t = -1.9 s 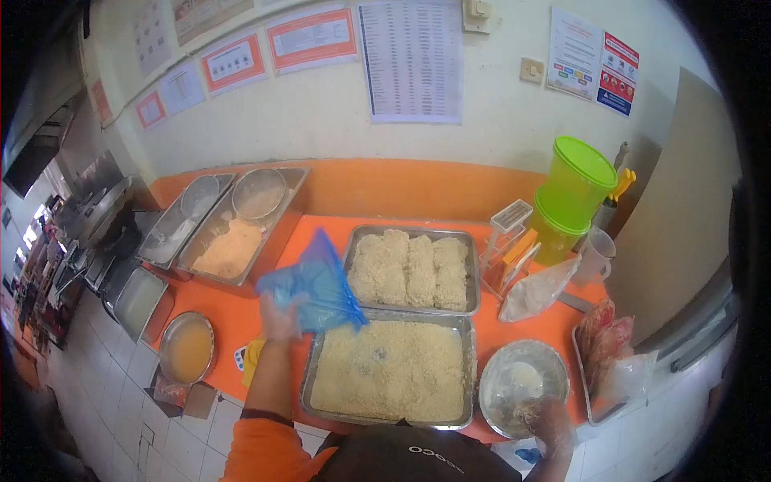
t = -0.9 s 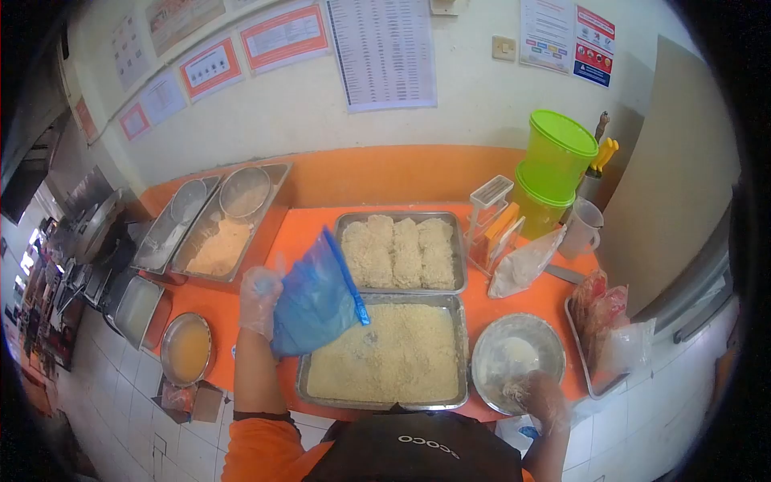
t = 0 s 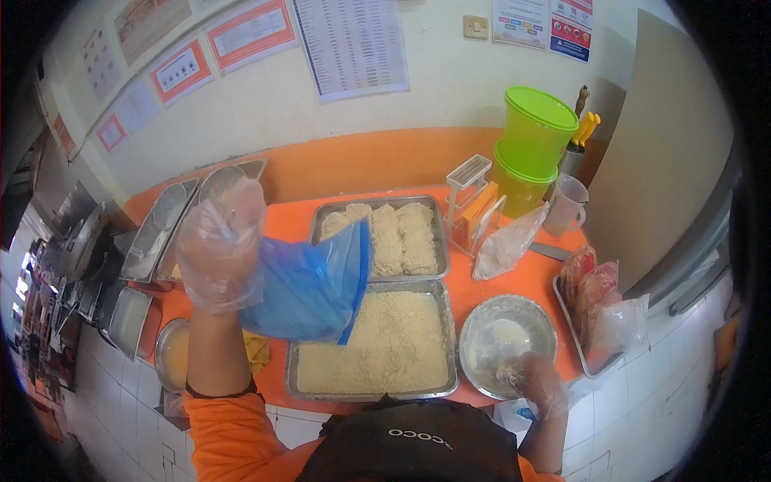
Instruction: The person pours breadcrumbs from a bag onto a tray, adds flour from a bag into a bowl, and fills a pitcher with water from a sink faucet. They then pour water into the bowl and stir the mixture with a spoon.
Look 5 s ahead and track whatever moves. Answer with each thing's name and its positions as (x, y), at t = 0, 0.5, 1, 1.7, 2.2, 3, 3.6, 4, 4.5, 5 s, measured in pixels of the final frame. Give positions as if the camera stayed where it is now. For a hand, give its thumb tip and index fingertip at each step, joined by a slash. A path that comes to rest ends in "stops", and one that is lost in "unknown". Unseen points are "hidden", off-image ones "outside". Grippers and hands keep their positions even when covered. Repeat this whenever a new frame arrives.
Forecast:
blue plastic bag of breadcrumbs: (308, 289) (289, 252) (277, 220) (284, 214) (307, 210) (289, 219) (290, 230) stops
left hand: (254, 191)/(238, 223) (210, 104)/(178, 150) (224, 37)/(186, 63) (243, 21)/(218, 3) (252, 38)/(236, 8) (211, 83)/(216, 54) (246, 88)/(212, 109) (255, 73)/(216, 94) (242, 59)/(217, 65) (249, 64)/(210, 83)
right hand: (506, 374)/(512, 370) (511, 371)/(513, 367) (511, 370)/(515, 366) (512, 369)/(515, 367) (522, 370)/(525, 366) (506, 369)/(506, 352) (501, 361)/(495, 348) (500, 368)/(494, 351) (497, 370)/(494, 352) (498, 364)/(492, 344)

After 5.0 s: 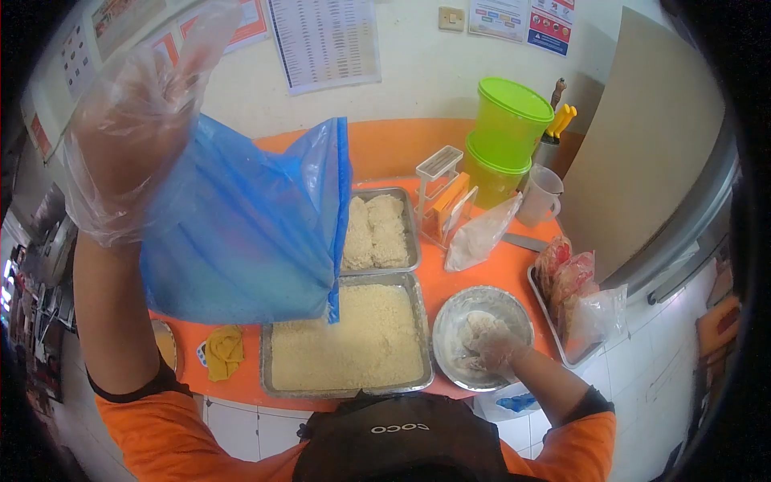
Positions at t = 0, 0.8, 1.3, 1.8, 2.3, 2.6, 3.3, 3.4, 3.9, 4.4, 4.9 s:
blue plastic bag of breadcrumbs: (248, 229) (246, 224) (241, 221) (238, 223) (239, 226) (240, 226) (253, 220) (268, 223) (352, 265) (290, 251) (246, 258)
left hand: (200, 56)/(163, 77) (203, 45)/(157, 70) (204, 42)/(178, 30) (170, 69)/(157, 45) (181, 70)/(166, 54) (176, 70)/(160, 58) (189, 66)/(166, 55) (216, 85)/(190, 67) (340, 253)/(310, 244) (248, 244)/(243, 237) (178, 241)/(174, 228)

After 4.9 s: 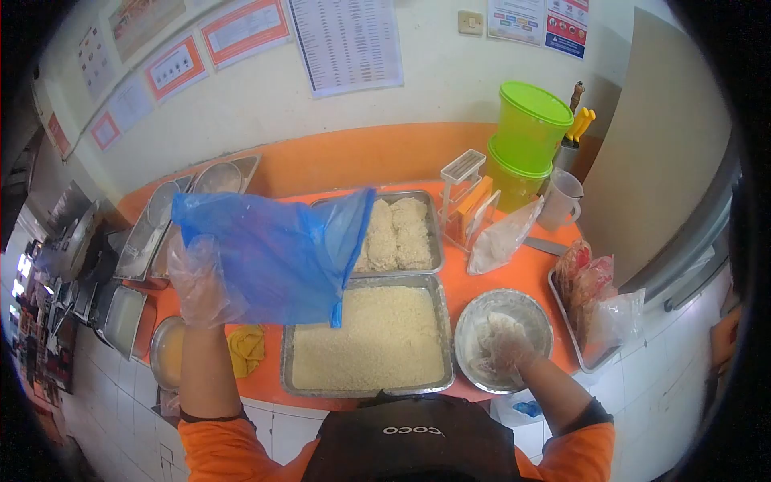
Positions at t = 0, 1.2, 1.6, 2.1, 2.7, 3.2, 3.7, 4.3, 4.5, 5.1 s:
blue plastic bag of breadcrumbs: (277, 255) (228, 300) stops
left hand: (208, 237)/(204, 225) (264, 297)/(251, 287) (266, 317)/(255, 309) (430, 351)/(424, 330) (509, 361)/(514, 346) (520, 362)/(526, 352) (509, 342)/(514, 334) (539, 390)/(541, 385) (535, 384)/(540, 375) (527, 388)/(525, 379)
right hand: (490, 352)/(486, 335) (508, 353)/(507, 334) (632, 289)/(634, 268) (497, 378)/(488, 358) (495, 385)/(488, 358) (506, 387)/(500, 361) (509, 386)/(505, 369) (494, 384)/(495, 367) (493, 385)/(493, 369) (495, 379)/(495, 366)

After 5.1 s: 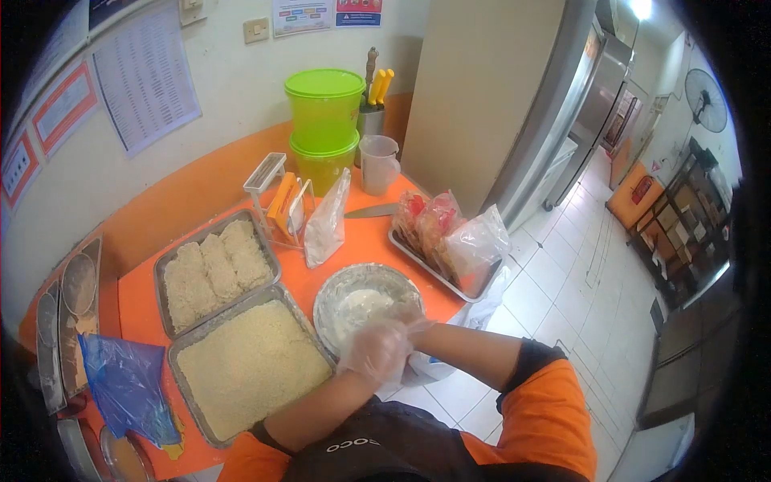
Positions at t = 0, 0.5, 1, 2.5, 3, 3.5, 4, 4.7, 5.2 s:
clear plastic bag of flour: (326, 223) (326, 223) (326, 223) (326, 223) (327, 217) (343, 203) (413, 301) (417, 280) (413, 286)
left hand: (405, 347)/(399, 340) (395, 327)/(385, 324) (277, 333)/(266, 339) (238, 365)/(235, 369) (324, 247)/(322, 232) (341, 170)/(345, 161) (420, 248)/(422, 243) (379, 226)/(388, 211) (349, 281)/(344, 275)
right hand: (374, 352)/(371, 339) (364, 328)/(361, 333) (379, 298)/(362, 315) (460, 253)/(457, 239) (485, 309)/(481, 280) (463, 321)/(439, 330) (420, 308)/(387, 311) (480, 306)/(457, 288) (448, 303)/(463, 275)

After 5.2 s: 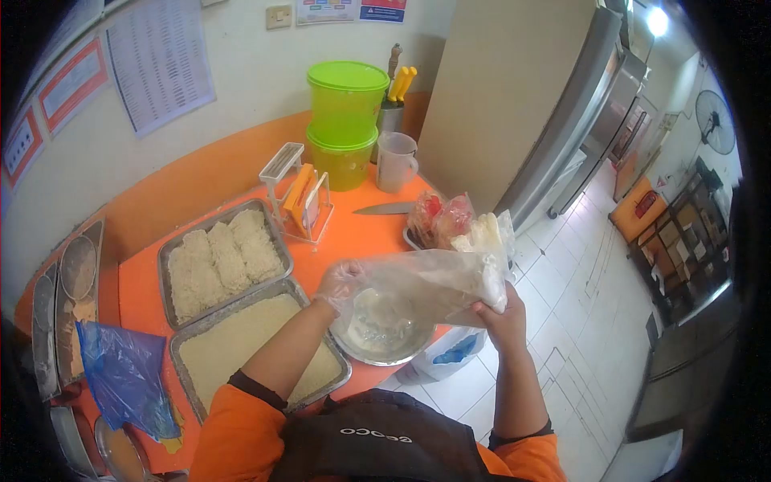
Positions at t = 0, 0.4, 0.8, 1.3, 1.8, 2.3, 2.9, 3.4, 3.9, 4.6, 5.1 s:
clear plastic bag of flour: (428, 287) (435, 279) (435, 287) (435, 291) (452, 297) (459, 295) (487, 289) (379, 168) (331, 205) stops
clear plastic pitcher: (396, 161) (396, 161) (396, 161) (396, 161) (396, 161) (396, 161) (396, 161) (396, 161) (394, 162) (416, 213) (465, 307)
left hand: (367, 279)/(363, 273) (371, 302)/(374, 286) (374, 306)/(379, 289) (379, 292)/(379, 280) (398, 295)/(407, 277) (374, 288)/(372, 283) (450, 188)/(467, 182) (364, 135)/(357, 135) (307, 184)/(304, 174) (405, 179)/(411, 156) (447, 316)/(471, 305)
right hand: (471, 307)/(485, 280) (478, 301)/(493, 278) (478, 315)/(489, 291) (470, 325)/(486, 304) (490, 333)/(510, 311) (511, 342)/(514, 320) (478, 341)/(479, 329) (432, 188)/(446, 174) (401, 171)/(406, 168) (452, 208)/(453, 205) (495, 295)/(492, 284)

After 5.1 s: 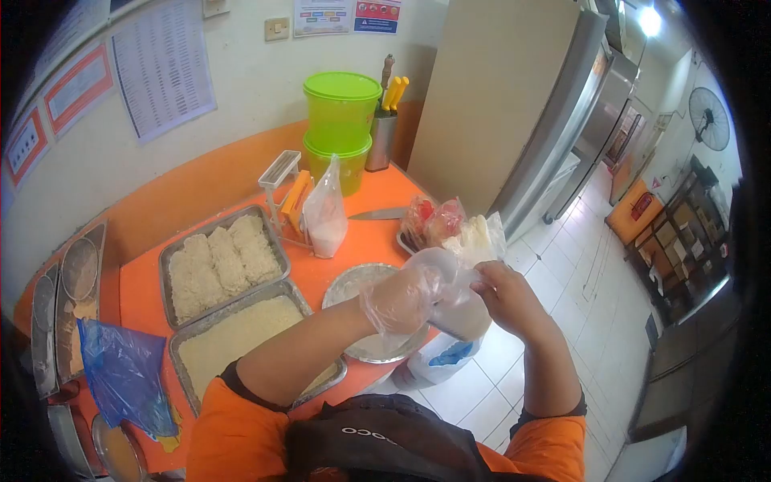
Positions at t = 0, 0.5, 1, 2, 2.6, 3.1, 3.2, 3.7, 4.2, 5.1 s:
clear plastic pitcher: (451, 298) (435, 317) (433, 316) (405, 269) (431, 173) (384, 177) stops
metal spoon: hidden (410, 306) (373, 301) (334, 331) (352, 331) (359, 311) (367, 314) (379, 325) (382, 325) (383, 319)
left hand: (434, 307)/(457, 295) (388, 310)/(398, 298) (338, 313)/(344, 306) (324, 345)/(330, 340) (340, 374)/(346, 361) (385, 352)/(386, 345) (404, 352)/(404, 346) (413, 374)/(421, 353) (223, 435)/(221, 433) (198, 435)/(202, 436)
right hand: (481, 286)/(478, 277) (455, 311)/(452, 303) (449, 307)/(447, 296) (406, 324)/(406, 321) (465, 161)/(460, 156) (388, 177)/(393, 180) (385, 176)/(388, 177) (396, 348)/(411, 346) (407, 347)/(418, 342) (410, 317)/(416, 315)

